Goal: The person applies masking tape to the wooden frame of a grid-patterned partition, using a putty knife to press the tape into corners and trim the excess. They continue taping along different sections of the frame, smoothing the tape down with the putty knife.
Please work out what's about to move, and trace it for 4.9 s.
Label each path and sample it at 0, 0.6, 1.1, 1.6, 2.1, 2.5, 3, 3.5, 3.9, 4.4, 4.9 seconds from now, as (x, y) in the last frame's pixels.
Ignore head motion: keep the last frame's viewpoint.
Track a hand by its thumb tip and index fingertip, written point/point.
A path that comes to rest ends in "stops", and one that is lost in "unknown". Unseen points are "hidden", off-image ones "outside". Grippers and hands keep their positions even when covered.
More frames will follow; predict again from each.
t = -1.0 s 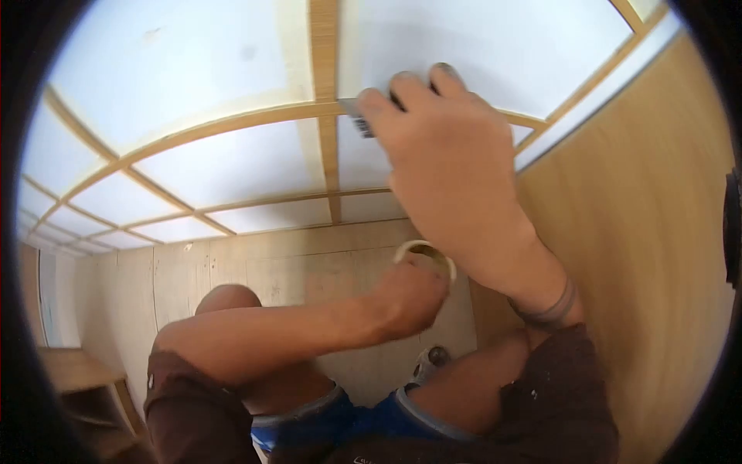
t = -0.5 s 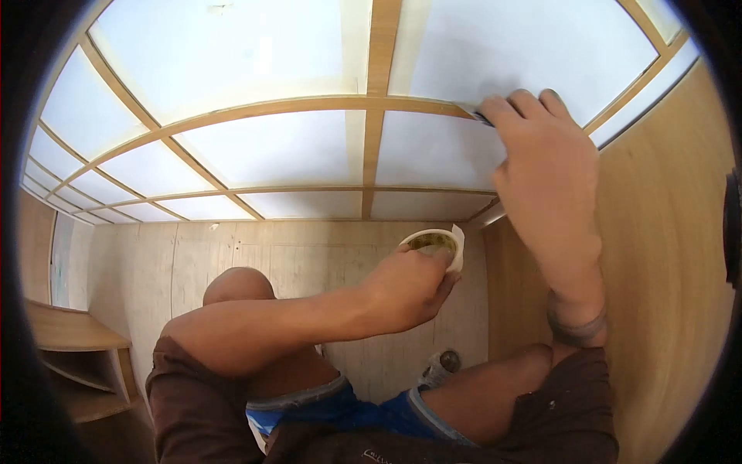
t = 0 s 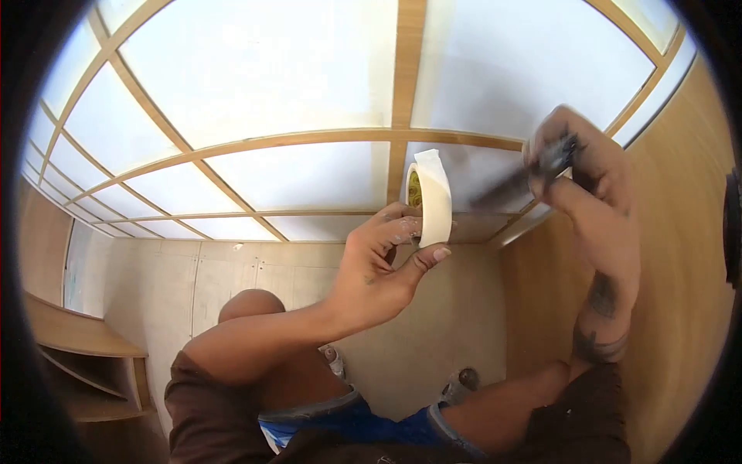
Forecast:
roll of masking tape: (429, 201) (432, 178) (417, 208) (398, 212) (472, 196) (554, 197) (567, 212) (587, 204) stops
metal putty knife: (519, 183) (488, 277) (482, 295) (478, 299) (479, 310) (551, 313) (544, 300) (558, 291) stops
left hand: (438, 249)/(443, 228) (417, 228)/(420, 206) (398, 174)/(399, 168) (373, 175)/(371, 179) (414, 172)/(430, 171) (558, 83)/(591, 96) (652, 68)/(656, 74) (656, 73)/(676, 62) (659, 75)/(677, 64) (660, 76)/(678, 65) (660, 75)/(675, 58)
right hand: (540, 174)/(536, 155) (421, 210)/(421, 205) (408, 241)/(412, 233) (399, 239)/(400, 226) (447, 235)/(467, 234) (545, 244)/(548, 234) (556, 238)/(553, 234) (581, 221)/(573, 222) stops

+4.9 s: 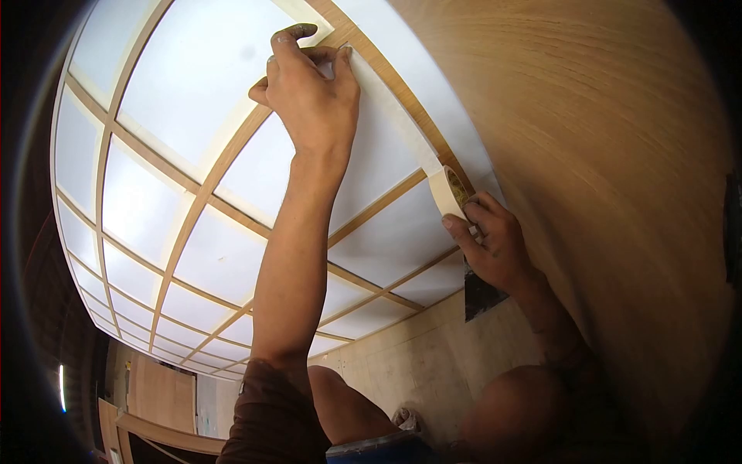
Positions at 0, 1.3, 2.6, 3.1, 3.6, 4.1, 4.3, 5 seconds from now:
left hand: (342, 51)/(312, 30) (345, 53)/(321, 52) (352, 60)/(347, 51) unknown
right hand: (446, 220)/(458, 217) (454, 215)/(463, 215) (478, 179)/(471, 176) unknown

